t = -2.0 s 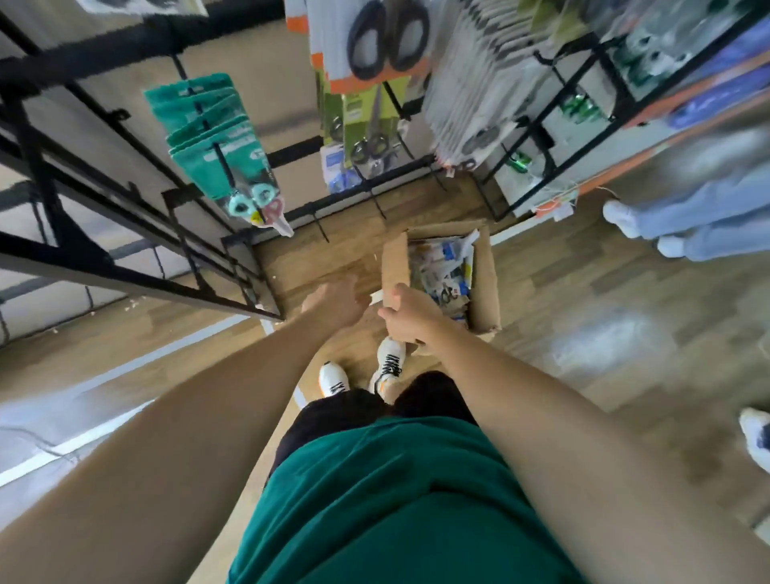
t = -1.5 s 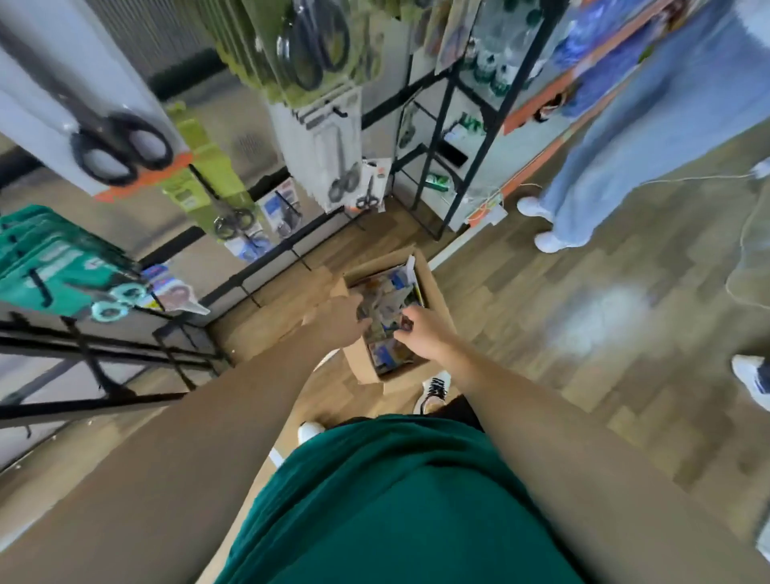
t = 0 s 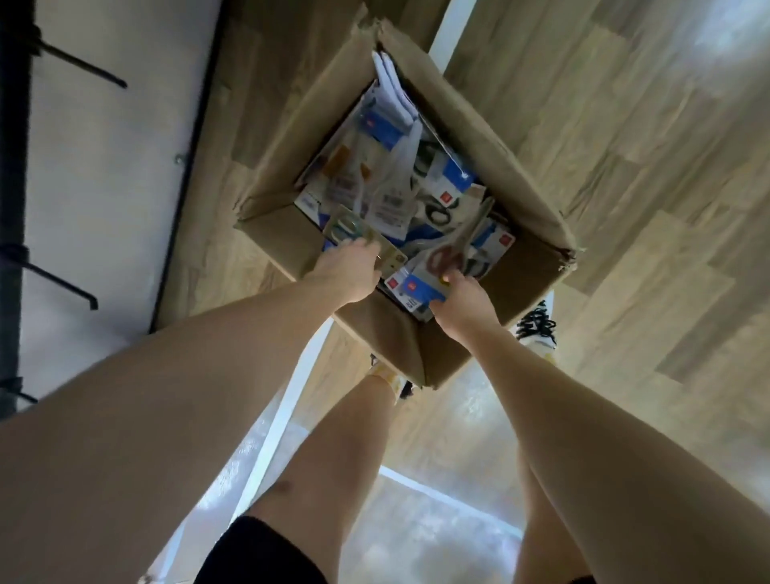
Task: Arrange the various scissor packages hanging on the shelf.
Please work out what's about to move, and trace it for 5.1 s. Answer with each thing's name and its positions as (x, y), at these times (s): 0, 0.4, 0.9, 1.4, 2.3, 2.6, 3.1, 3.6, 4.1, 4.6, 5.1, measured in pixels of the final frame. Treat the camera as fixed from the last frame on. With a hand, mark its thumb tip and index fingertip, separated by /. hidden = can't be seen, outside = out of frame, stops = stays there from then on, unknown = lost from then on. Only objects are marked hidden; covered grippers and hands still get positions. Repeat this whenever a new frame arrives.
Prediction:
cream pack of small blue scissors: (371, 243) (383, 252) (370, 231) (366, 285) (426, 258) (363, 256) hidden hidden hidden hidden hidden
blue-topped pack of red scissors: (440, 264) (453, 252) stops
left hand: (379, 266)/(372, 252) (349, 243)/(371, 205) (329, 225)/(340, 216) (339, 247)/(342, 238) (387, 274)/(370, 275) (261, 311)/(173, 235) unknown
right hand: (434, 299)/(444, 277) (397, 271)/(406, 251) (390, 295)/(387, 291) (376, 287)/(374, 285) (441, 244)/(463, 231) (415, 347)/(445, 279) unknown

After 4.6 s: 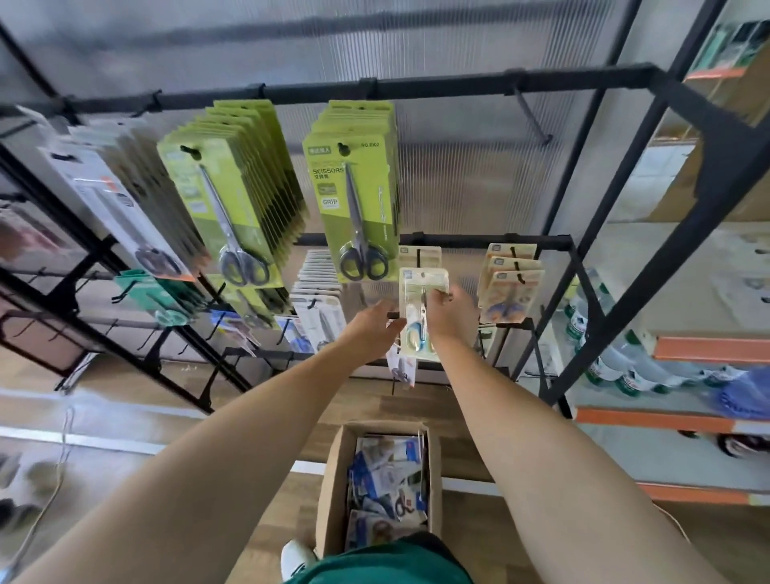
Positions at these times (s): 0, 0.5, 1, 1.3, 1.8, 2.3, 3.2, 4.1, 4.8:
cream pack of small blue scissors: (422, 313) (421, 315) (425, 279) stops
blue-topped pack of red scissors: hidden hidden hidden hidden hidden hidden hidden (373, 450) (294, 427)
blue-topped pack of red scissors: hidden hidden hidden hidden hidden hidden hidden (392, 440) (338, 393)
left hand: (404, 317)/(396, 305) (394, 325)/(388, 313) (386, 335)/(378, 324) (358, 383)/(351, 372) (338, 473)/(334, 467) (371, 477)/(368, 471) (376, 460)/(377, 453) (367, 446)/(368, 439) (296, 403)/(298, 404)
right hand: (439, 293)/(438, 296) (431, 294)/(429, 296) (410, 331)/(430, 324) (380, 403)/(395, 379) (354, 495)/(370, 476) (377, 497)/(385, 485) (384, 490)/(392, 459) (385, 448)/(382, 447) (319, 398)/(320, 393)

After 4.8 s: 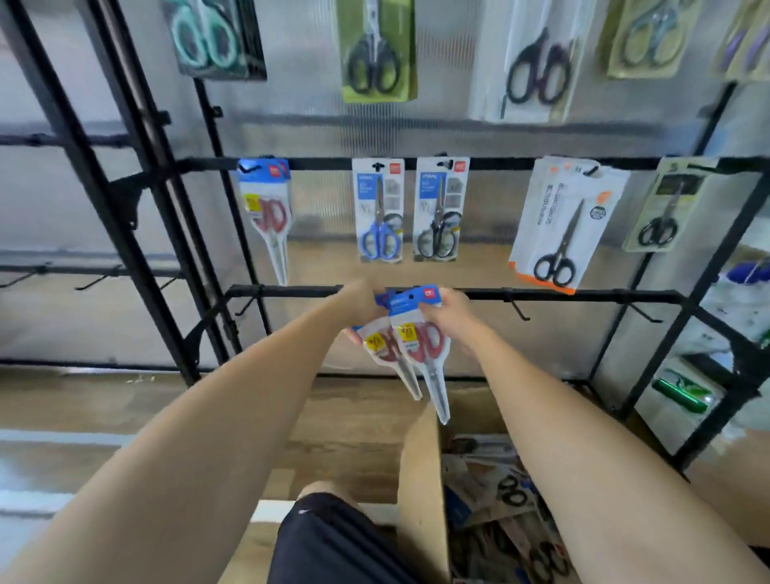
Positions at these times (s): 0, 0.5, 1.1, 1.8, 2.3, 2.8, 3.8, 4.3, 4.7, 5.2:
blue-topped pack of red scissors: (385, 347) (298, 281) (243, 211) (231, 198) (231, 198) (231, 198) hidden hidden hidden hidden
blue-topped pack of red scissors: (422, 341) (351, 282) (296, 235) (280, 231) (261, 225) (263, 218) stops
blue-topped pack of red scissors: outside outside outside outside outside outside outside outside outside (549, 528)
left hand: (382, 312)/(385, 315) (299, 244)/(293, 239) (229, 165)/(231, 162) (225, 164)/(212, 166) (200, 163)/(197, 164) (227, 195)/(225, 190) (473, 414)/(477, 413) (486, 489)/(485, 486) unknown
right hand: (421, 306)/(418, 302) (355, 237)/(350, 248) (296, 180)/(294, 188) (271, 182)/(266, 185) (253, 170)/(255, 181) (264, 204)/(270, 211) (496, 433)/(500, 422) (508, 527)/(509, 524) outside/(501, 580) (558, 524)/(560, 532)

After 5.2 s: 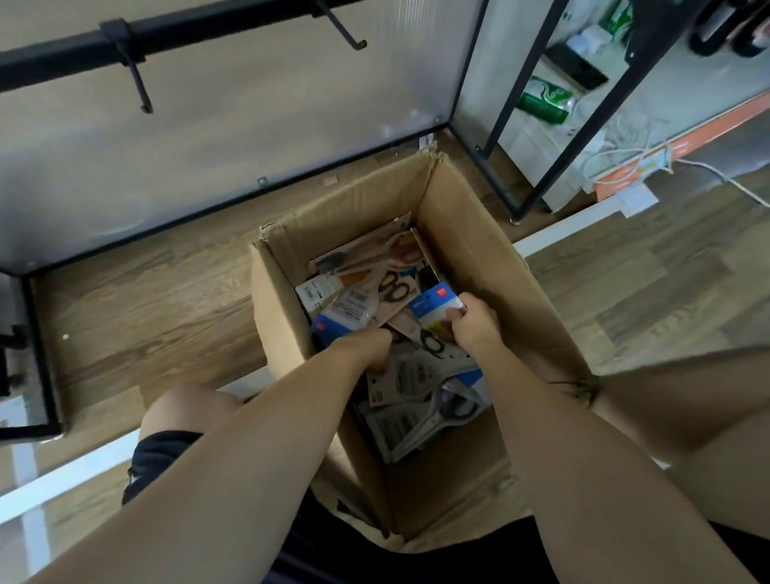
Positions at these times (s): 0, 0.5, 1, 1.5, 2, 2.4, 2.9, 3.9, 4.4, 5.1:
blue-topped pack of red scissors: (440, 313) (413, 299) (308, 165) outside hidden outside outside stops
blue-white pack of black scissors: (403, 376) (394, 333) (274, 190) outside outside outside outside outside outside outside
left hand: (383, 365)/(381, 359) (381, 312)/(378, 312) (165, 128)/(206, 138) unknown
right hand: (450, 309)/(453, 316) (426, 292)/(423, 298) (298, 87)/(291, 86) unknown

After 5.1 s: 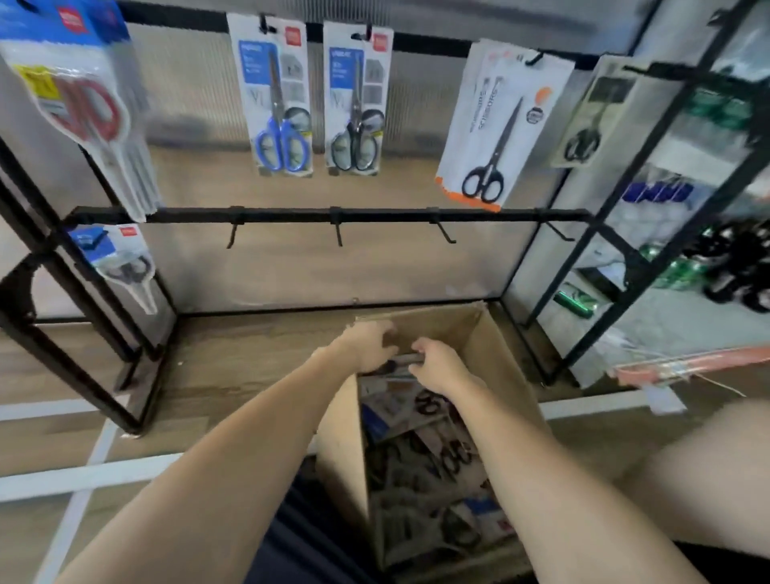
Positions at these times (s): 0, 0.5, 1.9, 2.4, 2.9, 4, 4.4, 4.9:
blue-topped pack of red scissors: (391, 412) (391, 412) (397, 420) (395, 375) (366, 343) (148, 296) (139, 307) (114, 302)
blue-white pack of black scissors: hidden hidden (409, 476) (440, 398) (400, 358) (202, 295) (169, 284) (141, 313)
left hand: (397, 349)/(394, 337) (407, 420)/(405, 395) (393, 424)/(398, 407) (403, 364)/(399, 364) (365, 315)/(369, 312) (145, 252)/(134, 254) (96, 263)/(100, 257) (78, 246)/(76, 244)
right hand: (409, 363)/(413, 345) (434, 437)/(442, 409) (408, 473)/(409, 463) (435, 386)/(447, 371) (423, 339)/(419, 348) (199, 216)/(214, 233) (157, 263)/(158, 244) (125, 255)/(129, 250)

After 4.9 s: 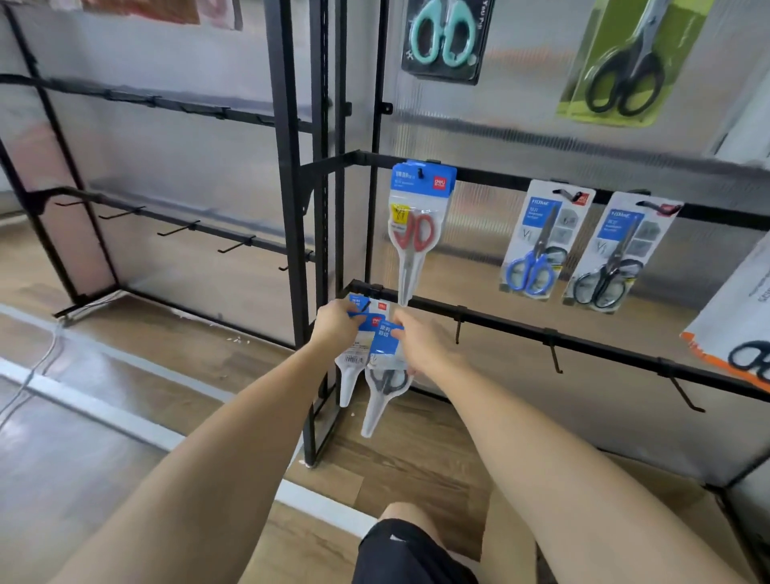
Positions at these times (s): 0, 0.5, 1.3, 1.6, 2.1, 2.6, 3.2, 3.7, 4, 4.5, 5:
blue-topped pack of red scissors: (353, 355) (347, 345) (357, 336) (360, 331) (361, 348) (361, 348) (356, 351) (367, 358) (377, 355) (407, 389) (400, 330)
blue-white pack of black scissors: (385, 377) (377, 375) (382, 379) (386, 366) (412, 369) (410, 366) (411, 377) (427, 378) (422, 371) (453, 387) (438, 330)
left hand: (362, 313)/(357, 310) (354, 311)/(350, 310) (358, 304)/(356, 304) (357, 300)/(357, 296) (384, 332)/(384, 333) (355, 322)/(368, 304) (354, 318)/(359, 318) (371, 332)/(387, 323) (377, 322)/(378, 318) (410, 354)/(416, 353) (410, 289)/(412, 288)
right hand: (392, 330)/(394, 326) (388, 342)/(383, 343) (393, 344)/(389, 341) (395, 341)/(394, 337) (437, 331)/(432, 336) (430, 334)/(424, 337) (427, 344)/(422, 350) (444, 341)/(437, 340) (438, 330)/(434, 329) (474, 354)/(467, 358) (458, 290)/(458, 296)

